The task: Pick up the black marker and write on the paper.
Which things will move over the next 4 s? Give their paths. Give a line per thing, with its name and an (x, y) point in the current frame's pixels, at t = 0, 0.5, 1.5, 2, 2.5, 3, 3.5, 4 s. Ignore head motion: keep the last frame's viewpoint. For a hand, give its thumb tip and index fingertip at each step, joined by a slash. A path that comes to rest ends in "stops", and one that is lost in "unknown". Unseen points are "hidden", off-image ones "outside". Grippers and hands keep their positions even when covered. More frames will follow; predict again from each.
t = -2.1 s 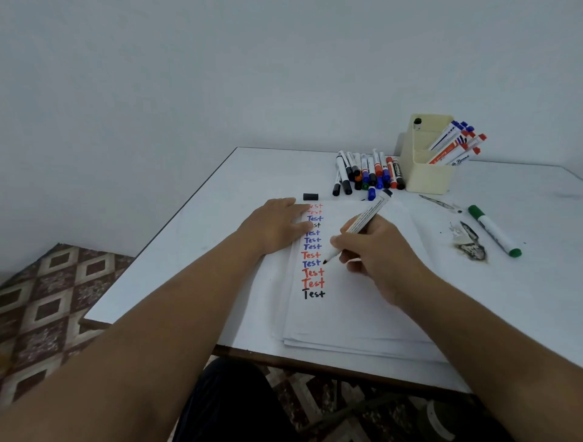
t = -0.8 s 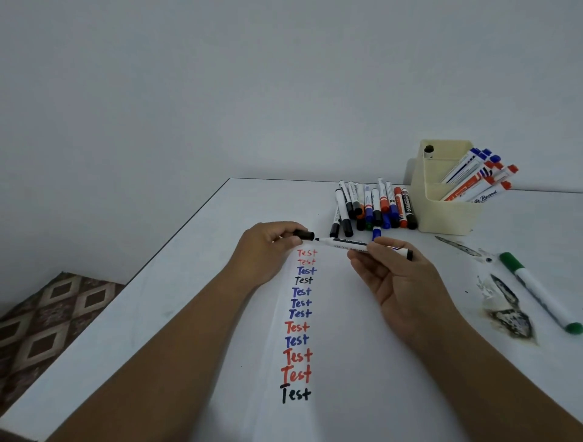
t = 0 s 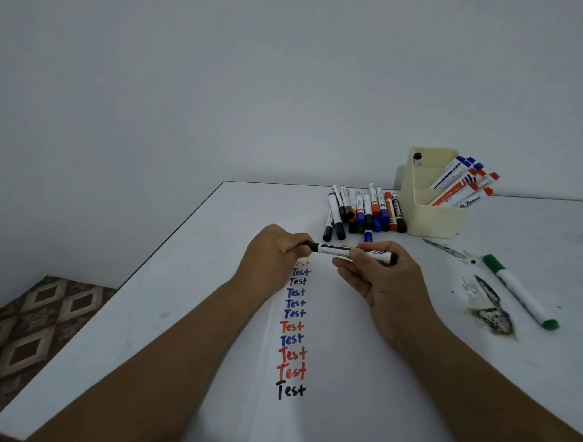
black whiteboard marker: (352, 252) (370, 248) (438, 133) (427, 146) (418, 158) stops
black whiteboard marker with stripes: (329, 226) (329, 226) (329, 226) (329, 226) (329, 226) (311, 226) (287, 212) (376, 232)
black marker cap: (311, 246) (333, 254) (422, 158) hidden hidden hidden hidden hidden
black marker cap: (327, 235) (327, 235) (327, 235) (327, 235) (327, 235) (303, 233) (275, 220) (341, 242)
left hand: (304, 244)/(311, 250) (325, 261)/(306, 238) (316, 254)/(303, 255) (318, 256)/(308, 243) (317, 240)/(311, 222) (319, 241)/(304, 234) (274, 222)/(274, 212) (336, 240)/(346, 225)
right hand: (356, 250)/(357, 244) (376, 241)/(381, 233) (451, 119)/(453, 104) (400, 163)/(397, 137) (360, 237)/(360, 222) (358, 238)/(360, 224) (358, 238)/(357, 227) (380, 219)/(381, 219)

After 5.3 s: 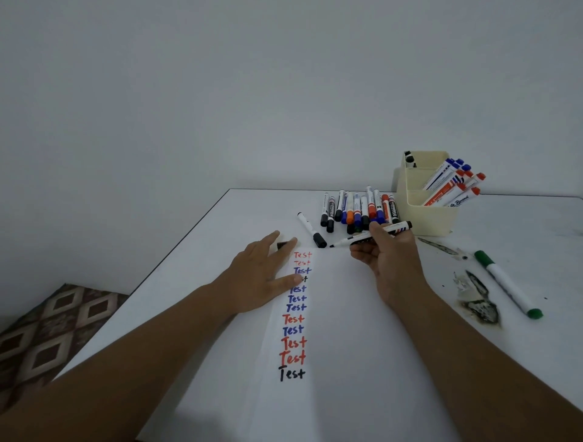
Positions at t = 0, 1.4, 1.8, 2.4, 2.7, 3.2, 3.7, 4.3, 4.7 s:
black whiteboard marker with stripes: (370, 235) (326, 336) (334, 332) (334, 333) (335, 333) (339, 331) (344, 326) (381, 258) (370, 259)
left hand: (300, 277)/(294, 238) (294, 284)/(293, 259) (294, 284)/(293, 259) (293, 284)/(292, 259) (294, 284)/(293, 260) (294, 284)/(293, 259) (294, 284)/(293, 260) (295, 283)/(293, 260) (293, 247)/(282, 227)
right hand: (371, 222)/(375, 225) (290, 359)/(300, 356) (298, 352)/(308, 353) (300, 358)/(309, 360) (301, 360)/(311, 361) (305, 361)/(315, 361) (310, 353)/(319, 352) (368, 257)/(357, 254) (361, 261)/(360, 252)

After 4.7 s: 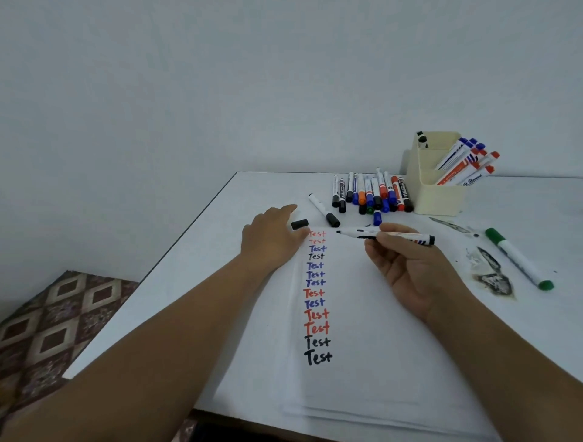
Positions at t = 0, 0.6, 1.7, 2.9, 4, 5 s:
black whiteboard marker with stripes: (386, 236) (371, 231) (360, 235) (425, 164) hidden (430, 138)
black marker cap: (300, 223) (290, 208) (320, 234) (386, 180) hidden hidden
black marker cap: (332, 220) (332, 220) (332, 220) (332, 220) (332, 220) (308, 219)
left hand: (308, 226)/(296, 208) (284, 212)/(294, 203) (313, 239)/(319, 233) (325, 241)/(322, 226) (323, 238)/(324, 231) (315, 216)/(303, 221)
right hand: (379, 237)/(378, 228) (382, 236)/(375, 225) (367, 236)/(362, 230) (448, 155)/(462, 132) (405, 154)/(404, 129) (369, 225)/(367, 212)

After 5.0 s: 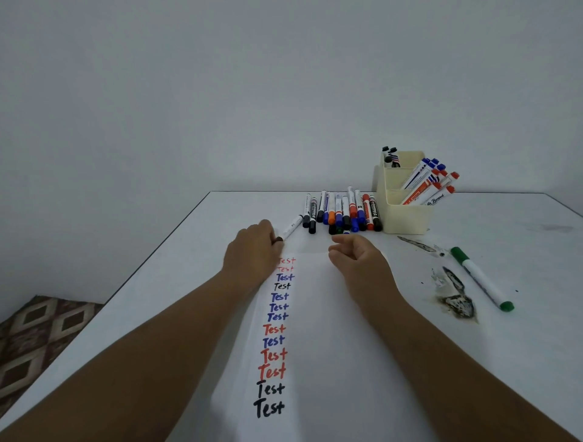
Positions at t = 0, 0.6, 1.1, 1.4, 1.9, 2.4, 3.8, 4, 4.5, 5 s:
white marker with black ends: (289, 230) (337, 240) (345, 244) (353, 241) (353, 241) (353, 242) (299, 376) (296, 380) (299, 376) (306, 372)
black marker cap: (277, 241) (305, 245) (298, 243) (293, 242) (273, 247) stops
left hand: (282, 238)/(271, 244) (306, 246)/(315, 239) (332, 253)/(327, 247) (325, 260)/(304, 217) (292, 265)/(278, 226) (274, 304)/(275, 270) stops
right hand: (334, 249)/(333, 234) (343, 231)/(344, 226) (347, 233)/(341, 241) (358, 228)/(354, 237) (358, 227)/(355, 234) (355, 225)/(347, 236) (267, 394)/(273, 396) (265, 402)/(274, 399) (270, 396)/(281, 395) (279, 396)/(288, 397)

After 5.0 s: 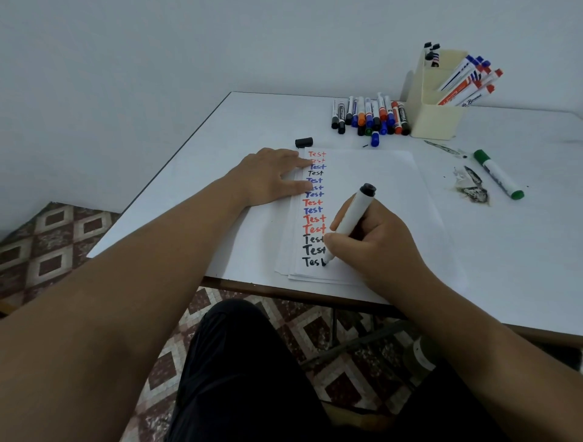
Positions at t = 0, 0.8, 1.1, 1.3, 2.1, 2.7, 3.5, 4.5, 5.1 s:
white marker with black ends: (351, 219) (377, 131) (383, 141) (378, 143) (364, 140) (364, 141) (442, 28) hidden hidden
black marker cap: (304, 142) (304, 142) (304, 142) (304, 142) (320, 140) (330, 145) (409, 54) hidden hidden
left hand: (310, 184)/(310, 160) (312, 182)/(311, 160) (311, 165)/(300, 147) (308, 143)/(300, 130) (317, 140)/(327, 130) (328, 136)/(336, 139) (336, 155)/(324, 140) (328, 150)/(316, 134) (325, 147)/(297, 135)
right hand: (328, 235)/(336, 233) (360, 135)/(364, 128) (376, 138)/(377, 133) (371, 141)/(372, 135) (367, 140)/(362, 133) (366, 139)/(362, 133) (452, 21)/outside (365, 86)/(354, 76) (334, 125)/(329, 125)

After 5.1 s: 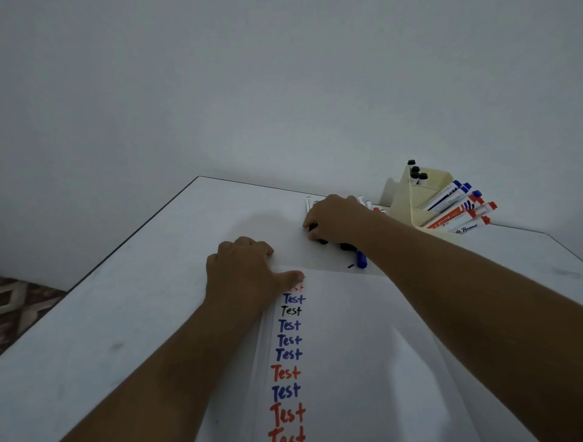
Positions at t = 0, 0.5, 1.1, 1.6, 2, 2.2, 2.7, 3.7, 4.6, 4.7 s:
black whiteboard marker with dark label: (309, 214) (303, 219) (319, 267) (368, 243) (370, 238) (379, 244) (367, 260) (362, 243) (352, 247) (350, 248)
black marker cap: hidden hidden (357, 285) (365, 287) (351, 278) (340, 277) hidden hidden (279, 239) (279, 239)
left hand: (304, 270)/(270, 245) (284, 251)/(265, 223) (304, 263)/(307, 242) (344, 283)/(333, 241) (353, 285)/(347, 256) (346, 283)/(344, 271) (330, 265)/(340, 264) (298, 260)/(304, 239) (317, 317)/(302, 256) (318, 317)/(301, 256)
right hand: (314, 234)/(308, 232) (313, 216)/(303, 217) (360, 277)/(346, 269) (359, 260)/(357, 248) (358, 258)/(357, 241) (357, 263)/(352, 248) (365, 265)/(365, 250) (359, 233)/(353, 236) (330, 254)/(335, 249) (328, 255)/(333, 249)

